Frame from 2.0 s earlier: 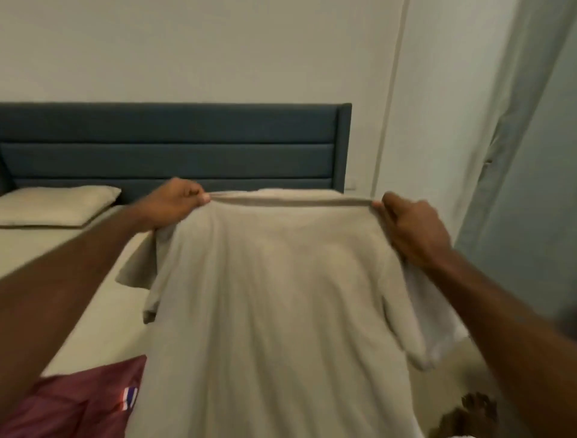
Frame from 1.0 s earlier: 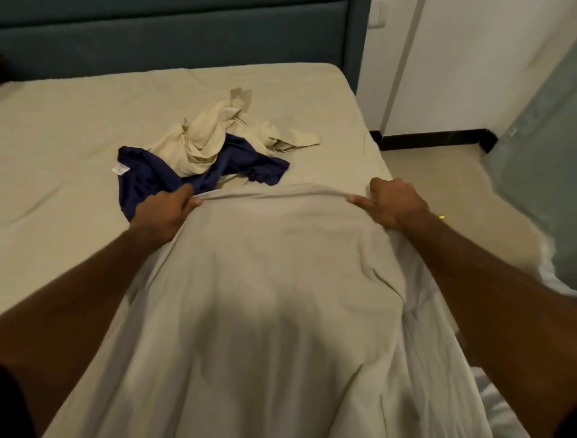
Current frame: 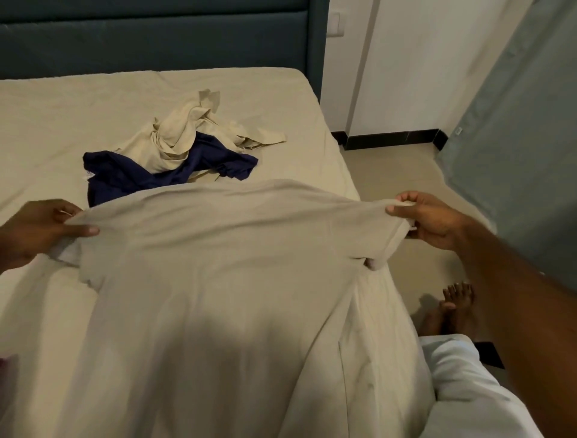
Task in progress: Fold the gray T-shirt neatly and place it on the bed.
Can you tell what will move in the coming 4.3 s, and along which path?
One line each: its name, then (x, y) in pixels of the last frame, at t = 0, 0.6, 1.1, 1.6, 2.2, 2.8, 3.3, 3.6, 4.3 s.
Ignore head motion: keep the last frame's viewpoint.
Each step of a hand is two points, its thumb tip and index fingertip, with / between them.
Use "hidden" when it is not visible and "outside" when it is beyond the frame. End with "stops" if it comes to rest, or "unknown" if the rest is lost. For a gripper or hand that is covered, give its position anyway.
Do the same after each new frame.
gray T-shirt: (221, 298) (224, 377) (225, 392) (217, 408) outside (233, 436) (221, 423) (221, 423) (250, 320)
left hand: (91, 241)/(73, 231) (113, 374)/(93, 365) outside outside outside outside outside (48, 341)/(55, 346) (64, 294)/(35, 284)
right hand: (383, 213)/(391, 207) (340, 362)/(370, 348) outside outside outside outside (315, 414)/(319, 374) (149, 354)/(141, 345) (115, 345)/(111, 329)

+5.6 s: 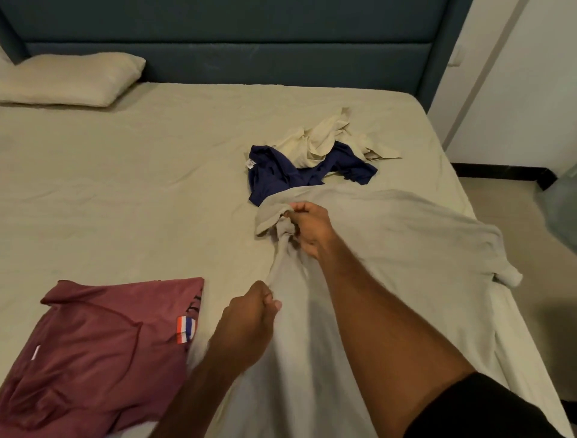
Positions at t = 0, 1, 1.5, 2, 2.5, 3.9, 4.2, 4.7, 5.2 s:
gray T-shirt: (388, 280) (409, 343) (420, 354) (394, 326) (394, 326) (382, 325) (392, 364) (401, 393) (395, 405)
left hand: (279, 294)/(267, 308) (297, 422)/(272, 427) outside (400, 432)/(389, 409) (558, 382)/(489, 372) (399, 343)/(410, 344) (423, 345)/(421, 351) outside outside
right hand: (285, 217)/(285, 212) (358, 350)/(344, 350) outside/(360, 426) (425, 424)/(429, 416) (537, 298)/(544, 325) (432, 388)/(452, 392) outside outside outside

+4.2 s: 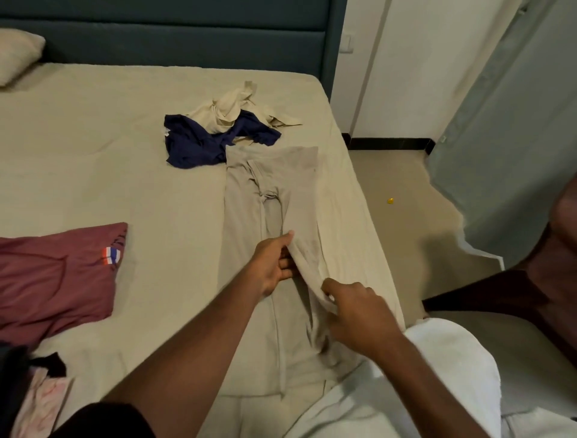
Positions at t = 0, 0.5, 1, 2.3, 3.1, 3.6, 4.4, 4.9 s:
gray T-shirt: (284, 262) (275, 262) (272, 269) (274, 239) (274, 252) (271, 251) (268, 274) (266, 253)
left hand: (296, 237)/(299, 245) (294, 329)/(276, 309) (199, 354)/(218, 341) (217, 279)/(221, 287) (237, 352)/(244, 311) (226, 327)/(234, 309) (214, 238)/(217, 248) (225, 195)/(218, 200)
right hand: (330, 316)/(325, 297) (276, 379)/(274, 361) (334, 354)/(314, 322) (326, 272)/(327, 292) (313, 354)/(306, 314) (326, 318)/(312, 308) (326, 239)/(323, 245) (310, 200)/(318, 197)

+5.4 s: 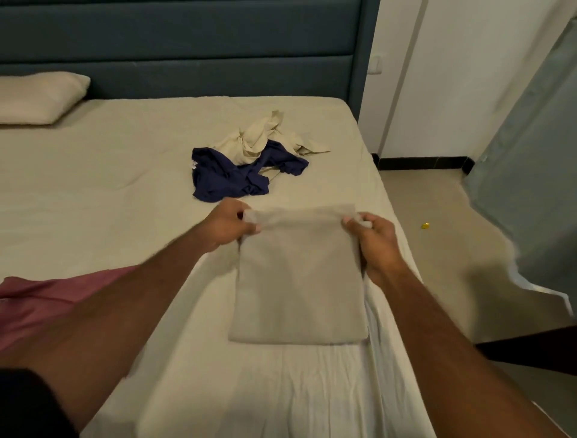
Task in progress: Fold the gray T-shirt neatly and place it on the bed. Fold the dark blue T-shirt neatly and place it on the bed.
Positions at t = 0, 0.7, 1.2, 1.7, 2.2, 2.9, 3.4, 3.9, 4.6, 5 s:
gray T-shirt: (300, 275) (266, 321) (266, 329) (245, 326) (35, 286) (36, 325) stops
dark blue T-shirt: (241, 172) (241, 172) (241, 172) (241, 172) (241, 172) (241, 172) (241, 172) (241, 177) (271, 264) (281, 290)
left hand: (258, 233)/(256, 228) (168, 328)/(186, 310) (224, 337)/(209, 357) (177, 304)/(171, 301) outside (128, 226)/(112, 233) (199, 200)/(191, 204) (217, 196)/(210, 203) (265, 327)/(263, 316) (274, 355)/(258, 344)
right hand: (341, 222)/(343, 223) (248, 427)/(244, 412) (302, 277)/(317, 280) (267, 280)/(265, 273) (94, 245)/(94, 239) (180, 237)/(186, 242) (254, 194)/(258, 198) (240, 208)/(234, 210) (297, 370)/(312, 372) (348, 350)/(333, 340)

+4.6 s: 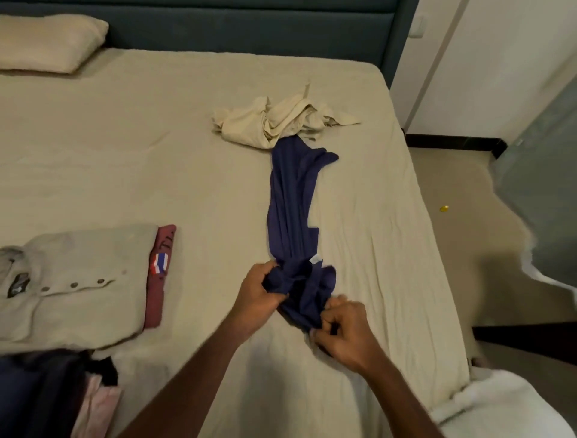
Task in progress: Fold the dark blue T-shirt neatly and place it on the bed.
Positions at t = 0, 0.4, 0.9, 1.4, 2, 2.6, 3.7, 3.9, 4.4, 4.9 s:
dark blue T-shirt: (296, 235) (305, 260) (311, 283) (322, 269) (439, 14) (363, 137) (312, 231) (309, 241) (307, 253) (309, 285)
left hand: (288, 293)/(287, 283) (298, 319)/(283, 308) (262, 350)/(274, 337) (276, 282)/(274, 263) unknown
right hand: (315, 334)/(330, 337) (366, 321)/(354, 312) (411, 354)/(409, 333) (444, 322)/(442, 294) unknown

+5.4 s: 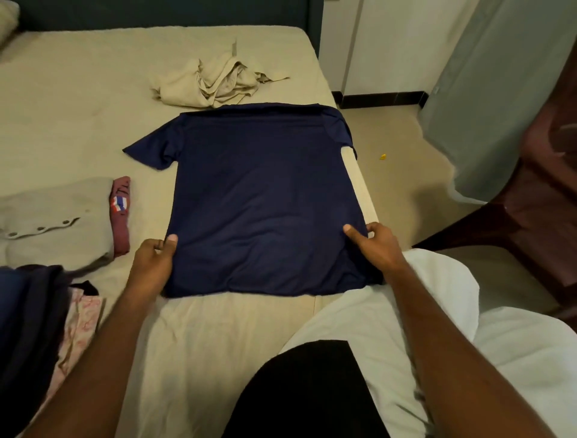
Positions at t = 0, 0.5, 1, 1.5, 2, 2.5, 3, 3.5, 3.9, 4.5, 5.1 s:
dark blue T-shirt: (263, 200) (266, 204) (264, 209) (264, 209) (268, 180) (272, 181) (284, 197) (295, 196) (294, 203) (292, 204) (290, 192)
left hand: (175, 233)/(173, 251) (166, 262)/(174, 277) (181, 253)/(162, 273) (177, 208)/(170, 220) (174, 195)/(168, 213) (192, 202)/(172, 210) (250, 179)/(240, 180) (259, 206)/(244, 199) (224, 252)/(208, 254) (288, 282)/(273, 276) (360, 172)/(340, 179)
right hand: (347, 224)/(355, 235) (366, 239)/(370, 243) (332, 232)/(344, 219) (205, 165)/(210, 163) (134, 157)/(151, 144) (155, 136)/(157, 139) (262, 116)/(266, 119) (246, 175)/(252, 173) (252, 195)/(248, 198) (280, 234)/(289, 224) (372, 149)/(372, 162)

